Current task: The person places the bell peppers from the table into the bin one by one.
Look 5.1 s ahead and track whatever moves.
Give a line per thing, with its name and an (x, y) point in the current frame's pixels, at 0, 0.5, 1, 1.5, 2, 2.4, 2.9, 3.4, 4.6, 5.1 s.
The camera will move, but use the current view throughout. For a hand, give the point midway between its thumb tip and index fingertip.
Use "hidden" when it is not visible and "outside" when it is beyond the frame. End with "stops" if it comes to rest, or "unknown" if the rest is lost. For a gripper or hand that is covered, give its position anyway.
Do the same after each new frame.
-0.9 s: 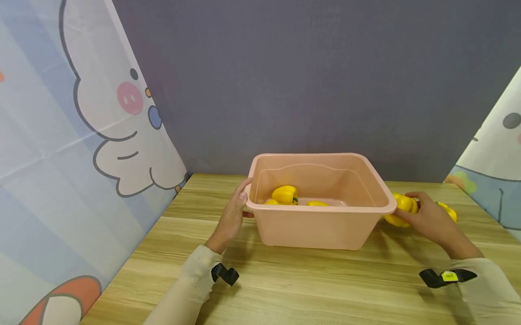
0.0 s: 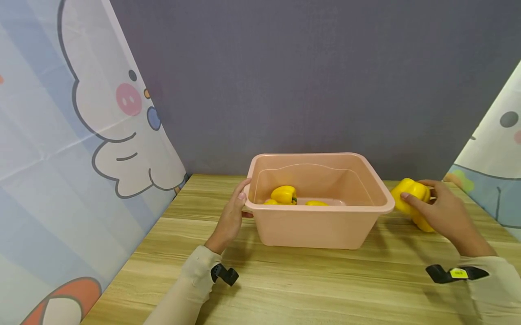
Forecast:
yellow bell pepper: (410, 197) (413, 196) (415, 192) (417, 189) (418, 186) (419, 185) (417, 178) (414, 173) (390, 156) (384, 154)
right hand: (420, 192) (424, 190) (427, 187) (431, 184) (432, 181) (434, 179) (434, 171) (429, 165) (402, 148) (395, 146)

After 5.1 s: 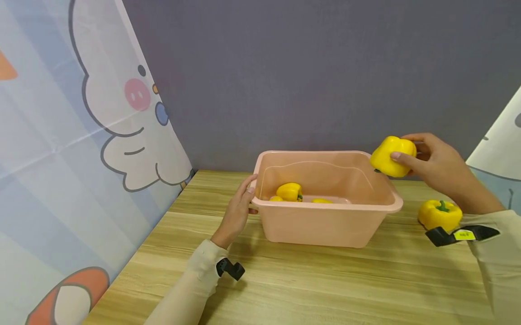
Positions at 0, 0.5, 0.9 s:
yellow bell pepper: (393, 156) (384, 155) (376, 147)
right hand: (405, 148) (395, 145) (387, 138)

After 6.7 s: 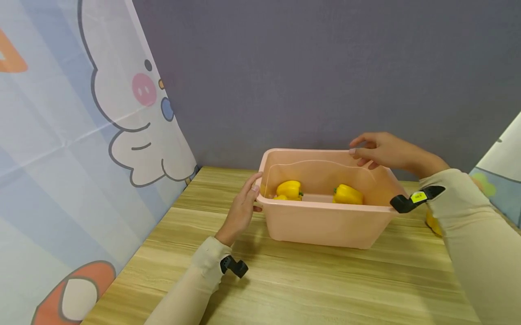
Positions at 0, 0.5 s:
right hand: (353, 150) (374, 153)

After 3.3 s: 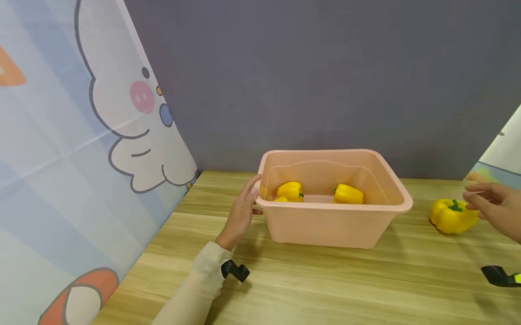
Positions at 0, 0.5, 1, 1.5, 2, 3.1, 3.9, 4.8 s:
yellow bell pepper: (453, 217) (453, 217) (453, 217) (452, 216) (451, 216) (440, 205) (433, 193) (437, 181)

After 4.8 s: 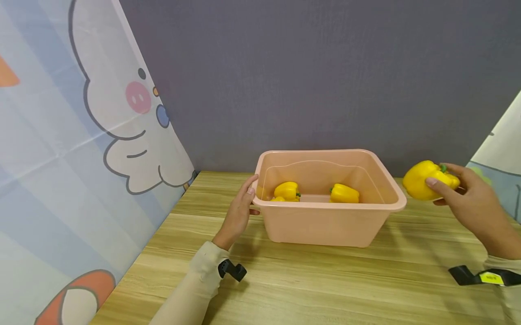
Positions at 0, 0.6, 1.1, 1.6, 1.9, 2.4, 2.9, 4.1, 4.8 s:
yellow bell pepper: (429, 181) (427, 177) (426, 176) (423, 174) (421, 174) (414, 172) (404, 165) (383, 168) (369, 166)
right hand: (443, 174) (442, 172) (442, 170) (440, 169) (437, 169) (429, 168) (416, 158) (389, 157) (372, 154)

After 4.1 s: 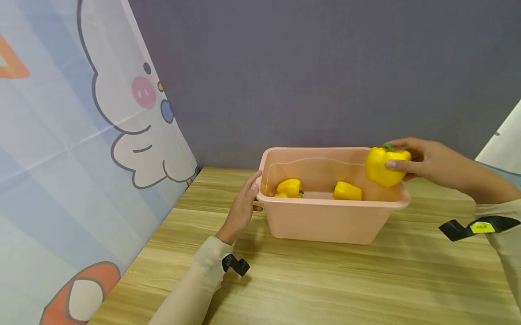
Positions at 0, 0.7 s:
yellow bell pepper: (388, 166) (374, 164)
right hand: (393, 155) (377, 153)

